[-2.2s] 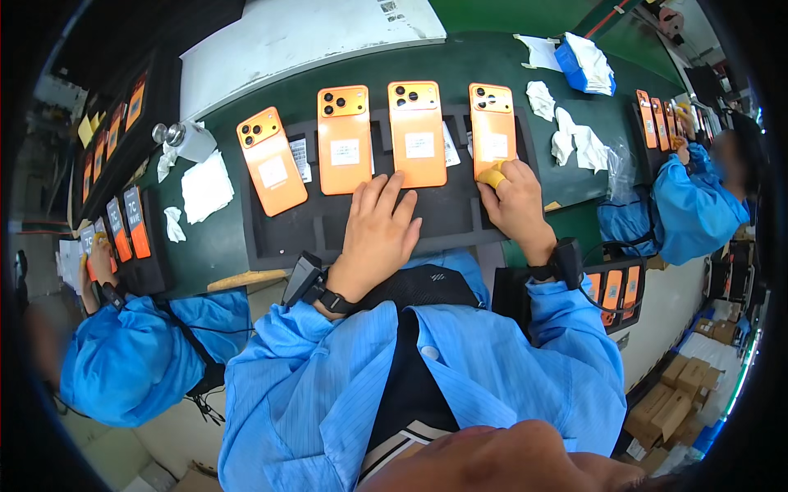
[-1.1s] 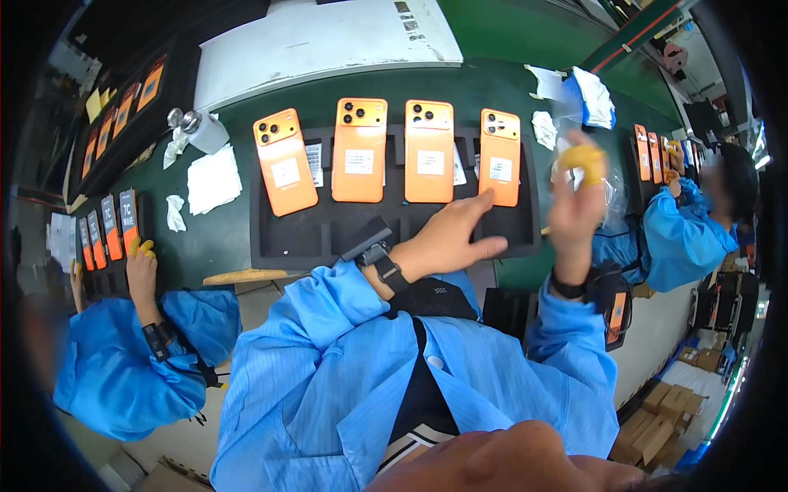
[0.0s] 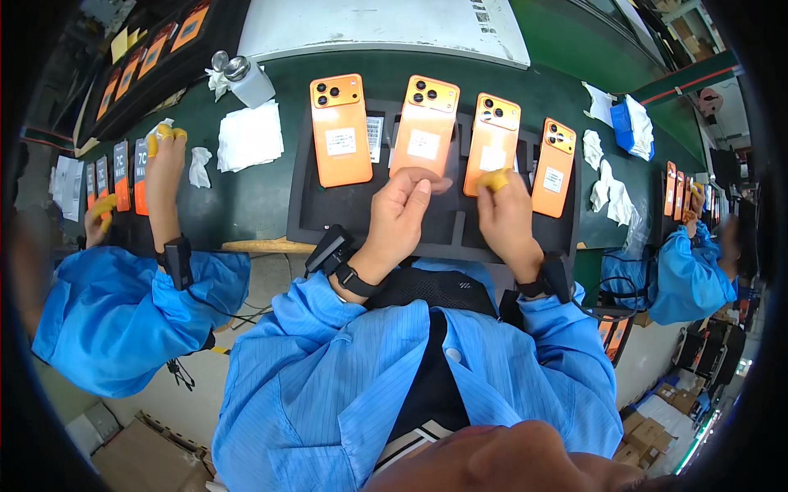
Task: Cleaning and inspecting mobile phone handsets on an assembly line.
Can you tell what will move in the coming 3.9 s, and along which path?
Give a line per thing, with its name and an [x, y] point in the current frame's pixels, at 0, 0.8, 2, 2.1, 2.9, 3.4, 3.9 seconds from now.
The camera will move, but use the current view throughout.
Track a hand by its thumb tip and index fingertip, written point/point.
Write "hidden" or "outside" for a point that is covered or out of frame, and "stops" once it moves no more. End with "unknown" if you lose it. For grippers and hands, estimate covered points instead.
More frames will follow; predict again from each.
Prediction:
clear plastic protective films: [420, 166] [464, 179] [310, 162] [306, 161] [330, 177] [429, 200] [424, 203]
left hand: [429, 182]/[437, 177] [460, 184]/[464, 186] [322, 173]/[342, 168] [325, 175]/[345, 170] [351, 177]/[367, 175] [418, 200]/[417, 177] [420, 203]/[419, 188]
right hand: [481, 189]/[482, 183] [544, 181]/[543, 172] [399, 186]/[396, 175] [401, 186]/[398, 177] [410, 180]/[406, 174] [429, 155]/[430, 152] [425, 184]/[429, 139]

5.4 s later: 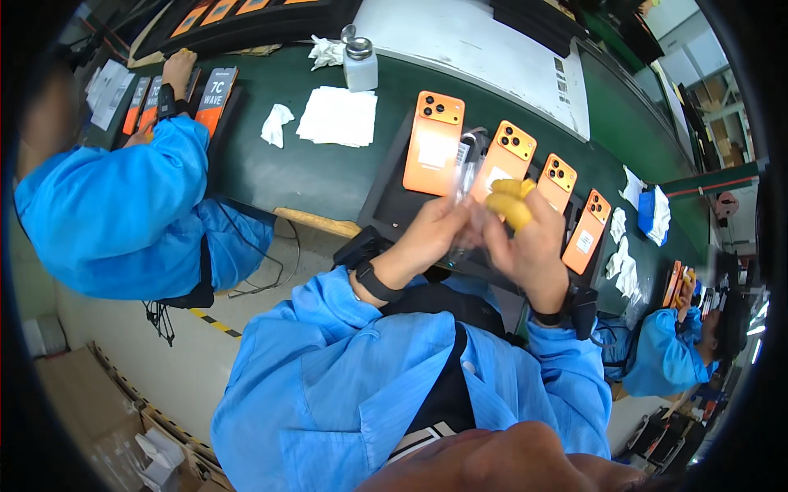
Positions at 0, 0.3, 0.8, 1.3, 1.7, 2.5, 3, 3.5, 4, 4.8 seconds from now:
clear plastic protective films: [464, 203] [466, 230] [455, 228] [330, 168] [331, 173] [426, 213] [424, 201] [406, 206] [382, 219] [308, 222]
left hand: [468, 201]/[482, 208] [464, 200]/[493, 225] [432, 186]/[471, 203] [337, 161]/[352, 149] [336, 168]/[353, 167] [411, 209]/[420, 186] [417, 196]/[419, 181] [404, 203]/[423, 199] [376, 224]/[393, 219] [304, 209]/[275, 211]
right hand: [492, 210]/[496, 198] [505, 190]/[507, 176] [548, 187]/[551, 171] [446, 201]/[447, 178] [416, 199]/[407, 187] [443, 165]/[438, 164] [597, 137]/[592, 124] [418, 255]/[424, 198] [383, 306]/[380, 238] [517, 248]/[543, 216]

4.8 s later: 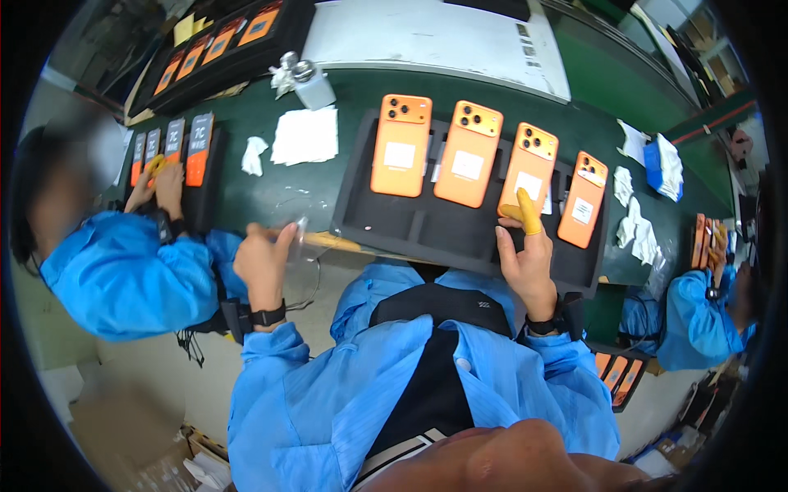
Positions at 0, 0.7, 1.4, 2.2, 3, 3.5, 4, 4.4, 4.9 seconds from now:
black foam tray: [478, 209] [464, 215] [476, 219] [474, 224] [475, 225] [472, 220] [474, 217] [480, 218] [480, 215]
clear plastic protective films: [297, 240] [282, 234] stops
left hand: [291, 229]/[267, 235] [345, 204]/[332, 168] [352, 193]/[351, 154] [347, 193]/[345, 165] [337, 191]/[334, 168] [336, 190]/[333, 167] [335, 191]/[331, 169] [339, 192]/[335, 173] [339, 193]/[337, 174]
right hand: [501, 230]/[520, 191] [593, 233]/[607, 226] [600, 246]/[613, 235] [605, 252]/[617, 240] [599, 247]/[612, 234] stops

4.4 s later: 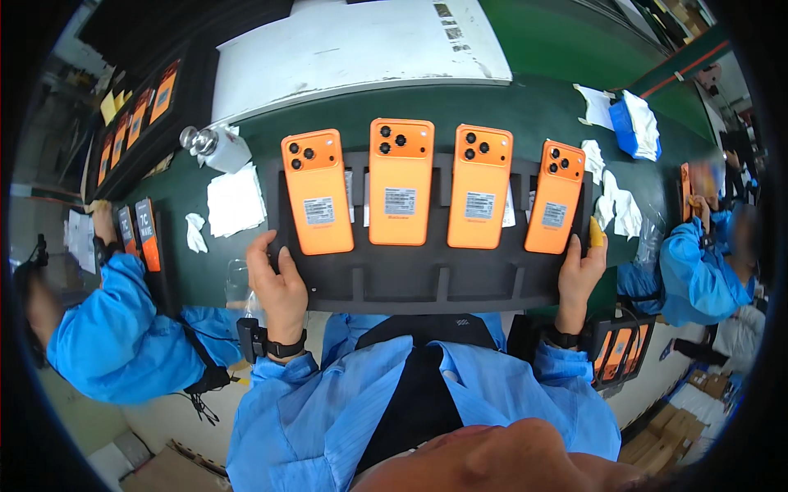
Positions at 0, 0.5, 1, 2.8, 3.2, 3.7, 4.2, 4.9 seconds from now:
white cleaning wipe: [605, 210] [605, 210] [605, 210] [461, 235] [445, 242] [461, 250] [447, 269] [437, 272]
left hand: [281, 252]/[272, 234] [282, 252]/[274, 235] [286, 250]/[281, 239] [447, 259]/[450, 255] [429, 263]/[436, 259] [416, 281]/[432, 278] [414, 280]/[426, 278] [441, 284]/[452, 263]
right hand: [578, 237]/[591, 220] [579, 234]/[590, 217] [581, 234]/[593, 219] [477, 254]/[467, 242] [439, 293]/[441, 263] [486, 246]/[468, 234] [483, 256]/[467, 245] [447, 275]/[438, 254]

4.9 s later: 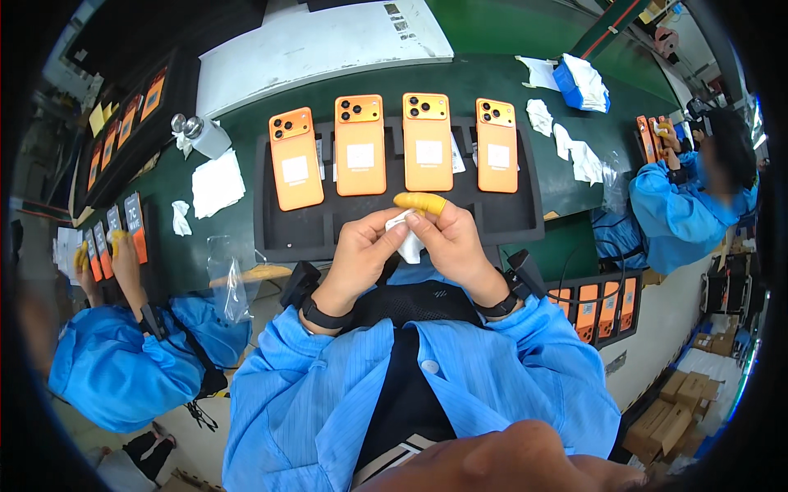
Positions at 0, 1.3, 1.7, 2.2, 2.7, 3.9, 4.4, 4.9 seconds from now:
white cleaning wipe: [406, 235] [377, 185] [236, 99] [215, 119] [215, 115] [505, 139] [478, 135] [484, 116]
left hand: [405, 228]/[414, 212] [342, 209]/[319, 174] [359, 218]/[346, 193] [367, 221]/[357, 213] [358, 222]/[349, 211] [494, 254]/[490, 208] [494, 258]/[491, 212] [494, 263]/[493, 213]
right hand: [408, 217]/[399, 202] [368, 193]/[361, 181] [221, 109]/[218, 104] [210, 118]/[210, 118] [226, 114]/[218, 118] [519, 132]/[509, 125] [500, 133]/[483, 118] [502, 118]/[490, 102]

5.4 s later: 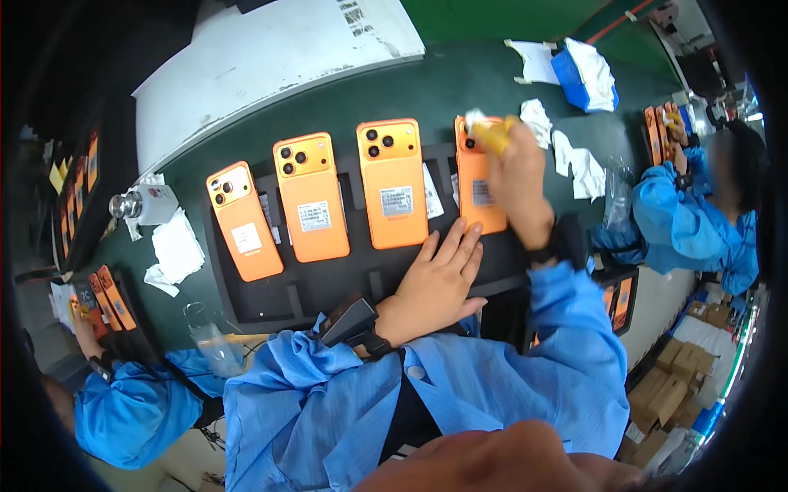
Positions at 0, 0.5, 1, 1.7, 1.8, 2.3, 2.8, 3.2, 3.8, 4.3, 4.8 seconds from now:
white cleaning wipe: [474, 121] [466, 121] [481, 136] [497, 144] [481, 143] [501, 137] [480, 108] [493, 115] [516, 100] [391, 119] [378, 132]
right hand: [485, 152]/[473, 137] [492, 137]/[484, 127] [498, 147]/[484, 136] [503, 154]/[498, 145] [488, 152]/[488, 150] [511, 136]/[509, 129] [493, 114]/[484, 107] [507, 130]/[499, 115] [525, 101]/[522, 93] [414, 130]/[402, 119] [383, 132]/[395, 136]

